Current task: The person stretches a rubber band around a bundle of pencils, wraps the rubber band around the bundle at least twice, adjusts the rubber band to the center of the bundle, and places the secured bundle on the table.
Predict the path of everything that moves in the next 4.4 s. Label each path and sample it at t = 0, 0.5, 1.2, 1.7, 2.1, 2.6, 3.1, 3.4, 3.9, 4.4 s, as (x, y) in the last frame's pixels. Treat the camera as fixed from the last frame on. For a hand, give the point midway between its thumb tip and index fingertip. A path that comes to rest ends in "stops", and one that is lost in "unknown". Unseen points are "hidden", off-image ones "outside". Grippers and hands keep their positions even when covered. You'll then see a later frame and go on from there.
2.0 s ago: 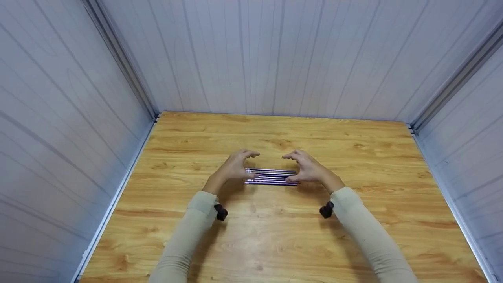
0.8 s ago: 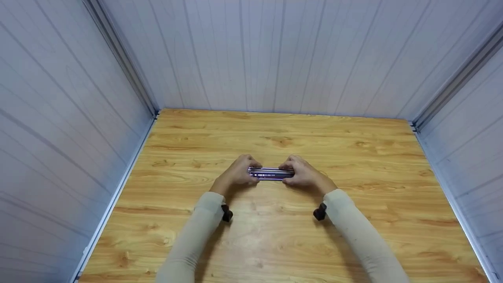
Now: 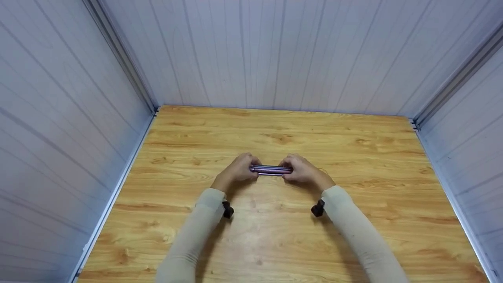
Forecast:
bundle of striped pencils: (270, 170) (271, 170) (271, 170) (271, 170) (272, 167) (273, 163) (274, 161) (273, 158) (265, 147) (267, 146)
left hand: (257, 171) (256, 171) (257, 171) (257, 171) (257, 168) (261, 165) (263, 165) (261, 161) (251, 153) (253, 151)
right hand: (279, 171) (279, 172) (280, 173) (281, 174) (282, 170) (281, 165) (281, 163) (280, 158) (296, 140) (296, 144)

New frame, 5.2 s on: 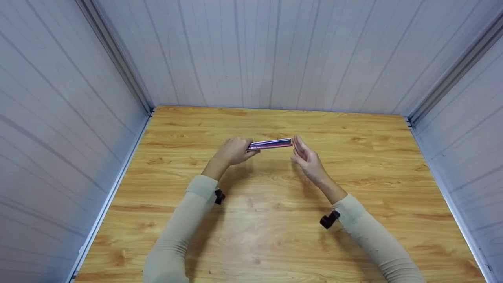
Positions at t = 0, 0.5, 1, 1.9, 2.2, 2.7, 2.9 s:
right hand: (292, 145) (288, 145) (302, 138) (312, 163) (311, 167) stops

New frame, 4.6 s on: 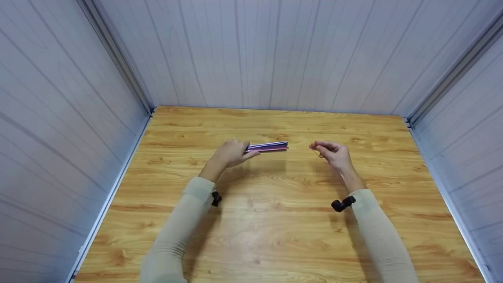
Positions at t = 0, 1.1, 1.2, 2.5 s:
bundle of striped pencils: (260, 147) (259, 147) (259, 146) (272, 143)
thin yellow rubber band: (319, 153) (318, 144) (319, 143) (301, 144)
left hand: (249, 153) (249, 152) (248, 151) (258, 148)
right hand: (314, 142) (317, 142) (313, 142) (293, 143)

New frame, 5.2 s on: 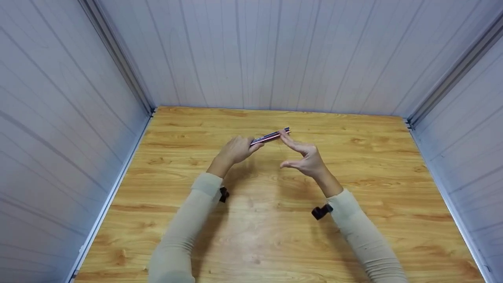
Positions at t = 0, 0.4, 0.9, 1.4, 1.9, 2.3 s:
bundle of striped pencils: (264, 139) (262, 133) (260, 127) (266, 131) (269, 137) (273, 141)
thin yellow rubber band: (283, 149) (284, 145) (286, 142) (290, 132) (291, 138) (292, 144)
right hand: (278, 149) (283, 144) (295, 137) (299, 132) (295, 135) (289, 137)

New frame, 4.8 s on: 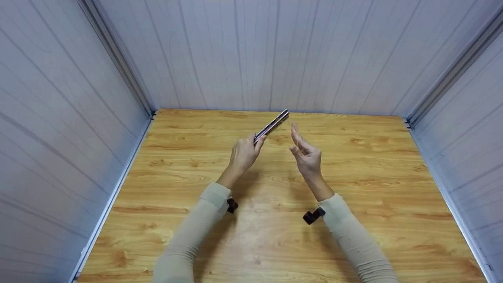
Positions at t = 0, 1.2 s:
bundle of striped pencils: (267, 129) (273, 141)

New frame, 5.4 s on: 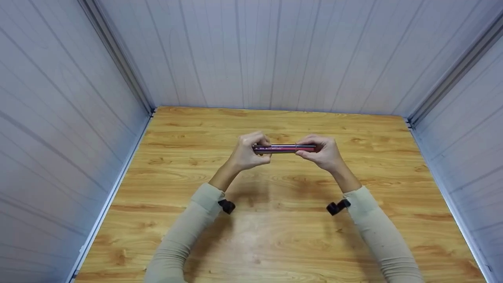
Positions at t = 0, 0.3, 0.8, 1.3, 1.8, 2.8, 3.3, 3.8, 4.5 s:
thin yellow rubber band: (296, 149) (294, 149) (292, 150) (290, 150) (288, 151) (287, 153) (287, 151) (287, 152) (285, 141)
right hand: (294, 148) (292, 149) (290, 149) (290, 150) (286, 151) (285, 153) (285, 151) (288, 151) (295, 140)

